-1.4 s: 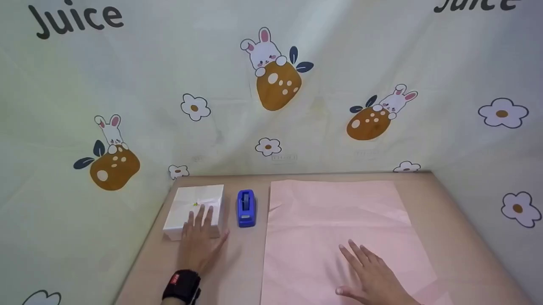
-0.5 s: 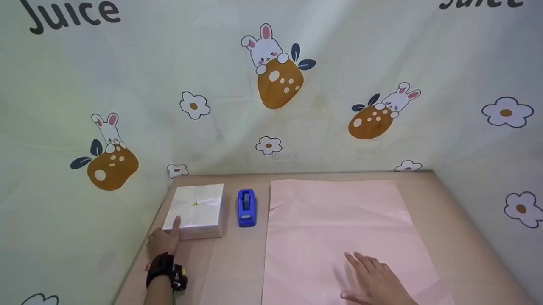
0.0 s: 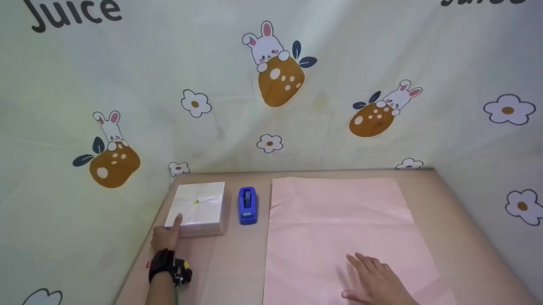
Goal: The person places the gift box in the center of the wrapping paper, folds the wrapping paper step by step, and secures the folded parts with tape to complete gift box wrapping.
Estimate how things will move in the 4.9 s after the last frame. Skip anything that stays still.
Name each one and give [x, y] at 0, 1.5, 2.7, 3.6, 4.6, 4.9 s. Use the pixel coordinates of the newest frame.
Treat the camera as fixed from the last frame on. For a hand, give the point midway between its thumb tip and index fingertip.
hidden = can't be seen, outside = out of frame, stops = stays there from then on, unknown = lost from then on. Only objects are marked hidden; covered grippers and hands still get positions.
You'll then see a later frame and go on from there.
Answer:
white gift box: [197, 207] [200, 204] [229, 195] [309, 223] [349, 244] [347, 242]
left hand: [168, 226] [172, 219] [199, 203] [274, 228] [322, 254] [320, 252]
right hand: [342, 276] [350, 278] [352, 269] [340, 252] [382, 259] [380, 256]

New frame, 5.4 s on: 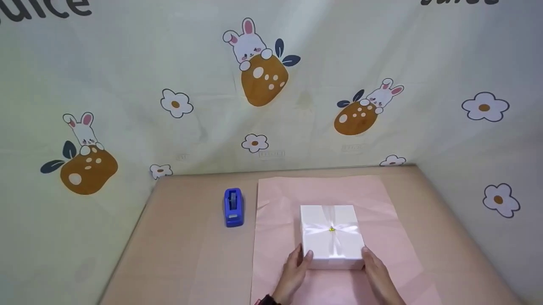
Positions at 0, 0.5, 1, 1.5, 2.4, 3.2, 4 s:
left hand: [302, 247] [298, 244] [299, 242] [299, 241] [309, 227] [332, 242] [332, 243]
right hand: [362, 248] [358, 243] [359, 243] [359, 242] [401, 240] [410, 246] [414, 253]

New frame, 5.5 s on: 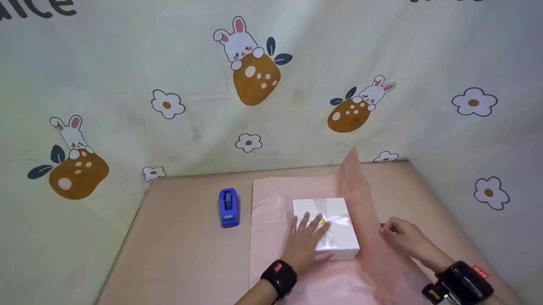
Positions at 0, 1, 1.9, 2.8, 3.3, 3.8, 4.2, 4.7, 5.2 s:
left hand: [328, 241] [334, 221] [341, 215] [342, 251] [342, 249] [331, 225] [334, 227] [328, 228] [326, 227]
right hand: [380, 236] [344, 238] [387, 282] [418, 266] [392, 260] [358, 271] [345, 279] [356, 226] [345, 217]

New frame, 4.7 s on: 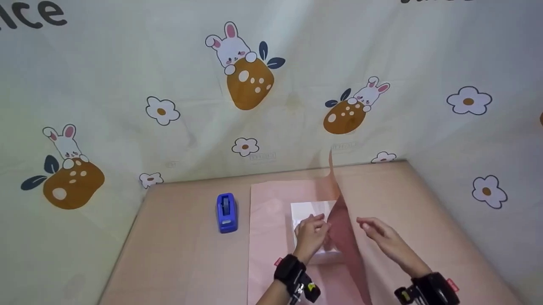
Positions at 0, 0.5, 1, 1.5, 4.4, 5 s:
left hand: [326, 231] [324, 231] [322, 233] [330, 238] [322, 284] [309, 186]
right hand: [354, 229] [343, 219] [332, 211] [328, 217] stops

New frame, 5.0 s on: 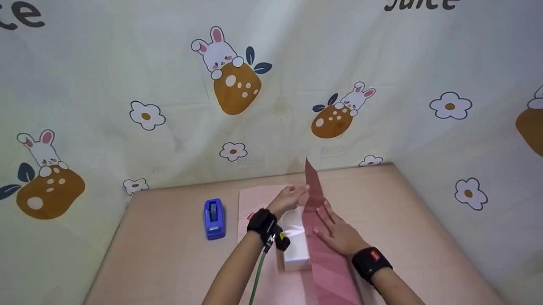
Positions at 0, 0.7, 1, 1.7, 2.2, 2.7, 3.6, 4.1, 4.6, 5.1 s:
left hand: [297, 190] [306, 187] [303, 186] [302, 183] [298, 185] [301, 182] [304, 228] [306, 233] [305, 233] [294, 228]
right hand: [314, 221] [315, 221] [314, 221] [314, 221] [314, 221] [313, 222] [313, 223] [311, 226] [308, 235] [308, 235]

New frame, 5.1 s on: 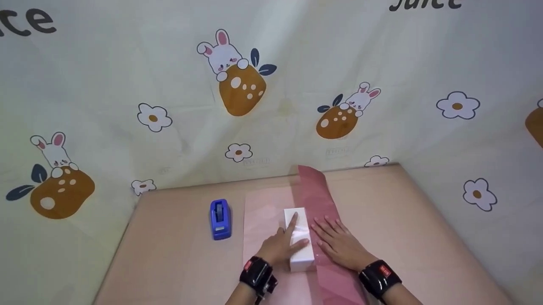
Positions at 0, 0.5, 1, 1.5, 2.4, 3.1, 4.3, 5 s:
left hand: [299, 229] [240, 240] [244, 248] [260, 234] [278, 222] [272, 205] unknown

